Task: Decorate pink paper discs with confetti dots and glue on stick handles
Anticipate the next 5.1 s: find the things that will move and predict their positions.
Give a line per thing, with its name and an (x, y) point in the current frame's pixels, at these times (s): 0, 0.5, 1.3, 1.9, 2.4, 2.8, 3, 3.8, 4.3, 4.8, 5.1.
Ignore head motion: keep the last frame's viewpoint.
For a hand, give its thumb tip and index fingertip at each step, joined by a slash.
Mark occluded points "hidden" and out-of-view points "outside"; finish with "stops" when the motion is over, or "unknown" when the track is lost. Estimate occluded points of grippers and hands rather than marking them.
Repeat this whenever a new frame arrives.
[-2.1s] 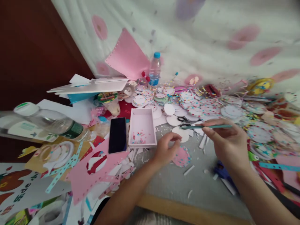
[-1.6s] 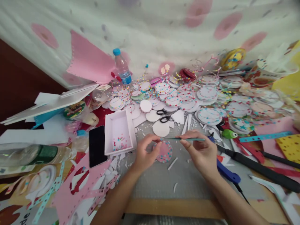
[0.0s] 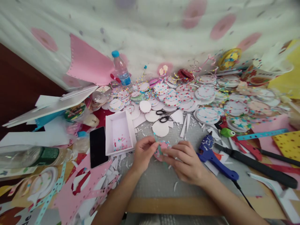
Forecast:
teal tweezers: (158, 145) (155, 160) (157, 161) (159, 165) (159, 165) (159, 165) (159, 165) (159, 166) (156, 162) (158, 164) (159, 164)
blue hot glue gun: (213, 157) (213, 159) (217, 133) (198, 145) (195, 145) (195, 145) (194, 145) (193, 146) (205, 148) (211, 155) (211, 155)
left hand: (157, 143)/(157, 147) (155, 146)/(153, 151) (158, 150)/(155, 154) (161, 153)/(156, 157) (162, 154)/(155, 157) (162, 154)/(156, 158) (163, 155)/(156, 158) (162, 155)/(155, 158) (157, 151)/(152, 156) (155, 145)/(152, 151) (155, 144)/(153, 150)
right hand: (171, 160)/(159, 160) (212, 167)/(219, 155) (196, 138)/(206, 143) (186, 147)/(186, 139) (186, 148)/(185, 139) (185, 148)/(185, 140) (186, 148)/(185, 140) (185, 148)/(187, 141) (215, 155)/(210, 143) (156, 156)/(154, 154) (155, 155)/(154, 155)

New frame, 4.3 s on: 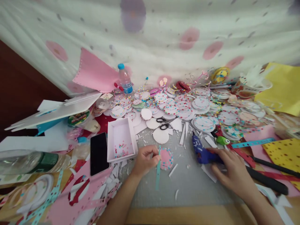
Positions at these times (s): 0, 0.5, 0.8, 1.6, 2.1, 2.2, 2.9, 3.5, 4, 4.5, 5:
teal tweezers: (158, 167) (161, 170) (162, 169) (194, 157) (193, 158) (192, 159) (190, 159) (190, 158) (192, 152) (191, 150) (189, 151)
blue hot glue gun: (204, 155) (210, 161) stops
left hand: (160, 157)/(155, 162) (157, 151)/(154, 157) (157, 150)/(156, 156) (174, 165)/(166, 147) (172, 161)/(165, 150) (172, 161)/(166, 150) (172, 161)/(167, 151) stops
right hand: (214, 162)/(209, 150) (159, 161)/(157, 160) (158, 161)/(157, 161) (188, 152)/(193, 157) (186, 153)/(191, 158) (186, 154)/(190, 158) (184, 155)/(189, 159) (184, 154)/(189, 158) (184, 148)/(190, 150) (186, 147)/(192, 148) (184, 146)/(190, 148)

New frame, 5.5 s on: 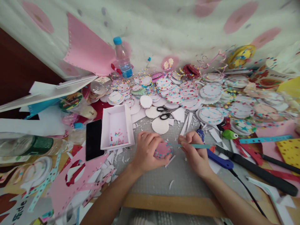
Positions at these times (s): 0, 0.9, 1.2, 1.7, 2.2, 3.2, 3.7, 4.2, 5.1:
teal tweezers: (190, 146) (191, 159) (186, 161) (186, 161) (187, 161) (156, 131) (113, 133) (117, 126) (182, 140)
left hand: (169, 154)/(164, 143) (170, 154)/(164, 143) (169, 154)/(164, 143) (169, 153)/(163, 143) (170, 154)/(164, 143) (174, 163)/(166, 146) (176, 163)/(167, 143) (174, 164)/(166, 137) (158, 141)/(161, 141)
right hand: (183, 141)/(189, 144) (181, 156)/(190, 161) (176, 158)/(187, 165) (177, 158)/(186, 164) (178, 157)/(185, 162) (149, 136)/(152, 132) (111, 137)/(110, 138) (110, 129)/(112, 129) (176, 139)/(176, 138)

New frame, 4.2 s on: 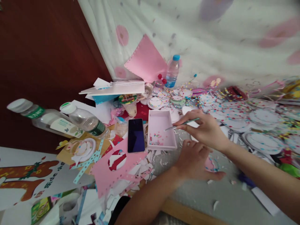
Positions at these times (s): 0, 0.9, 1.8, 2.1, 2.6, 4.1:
teal tweezers: (184, 124) (246, 155) (248, 155) (249, 155) (224, 156) (197, 167)
blue hot glue gun: (247, 180) (247, 180) (247, 180) (247, 180) (247, 180) (265, 163)
left hand: (229, 178)/(216, 149) (211, 150)/(213, 150) (212, 148)/(214, 150) (212, 148)/(214, 150) (222, 153)/(221, 158) (211, 156)/(200, 158)
right hand: (176, 125)/(176, 126) (239, 152)/(237, 152) (243, 152)/(241, 152) (243, 153)/(242, 153) (238, 171)/(227, 169) (248, 165)/(251, 172)

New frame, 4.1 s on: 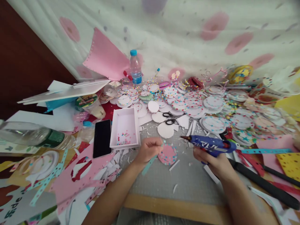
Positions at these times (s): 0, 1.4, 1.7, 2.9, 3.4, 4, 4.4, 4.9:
teal tweezers: (151, 162) (155, 166) (155, 165) (165, 162) (208, 150) (198, 147) (192, 148) (192, 149)
blue hot glue gun: (210, 144) (198, 150) (197, 151) (218, 157) stops
left hand: (163, 149)/(155, 153) (169, 153)/(157, 155) (169, 154)/(157, 155) (167, 142)/(164, 150) (168, 144)/(168, 142) (178, 159)/(174, 144) stops
right hand: (194, 150)/(199, 155) (188, 155)/(189, 156) (187, 155)/(186, 149) (164, 151)/(164, 152) (196, 142)/(199, 146) (187, 144)/(192, 147) (184, 145)/(187, 147) (183, 147)/(186, 149)

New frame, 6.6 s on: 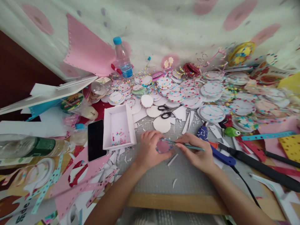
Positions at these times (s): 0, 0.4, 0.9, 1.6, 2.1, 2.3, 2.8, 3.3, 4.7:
teal tweezers: (185, 145) (184, 145) (184, 145) (187, 142) (185, 144) (185, 146) (185, 147) (186, 150) (194, 144)
left hand: (172, 151)/(166, 139) (172, 152)/(166, 139) (172, 151)/(166, 139) (173, 151)/(166, 139) (172, 151)/(166, 139) (172, 151)/(166, 139) (173, 151)/(167, 139) (174, 151)/(167, 139) (177, 157)/(166, 135)
right hand: (177, 145)/(177, 145) (177, 145)/(177, 145) (177, 144)/(177, 145) (178, 140)/(179, 143) (178, 142)/(178, 143) (178, 144)/(178, 145) (177, 147)/(175, 146) (176, 149)/(173, 148) (184, 141)/(184, 141)

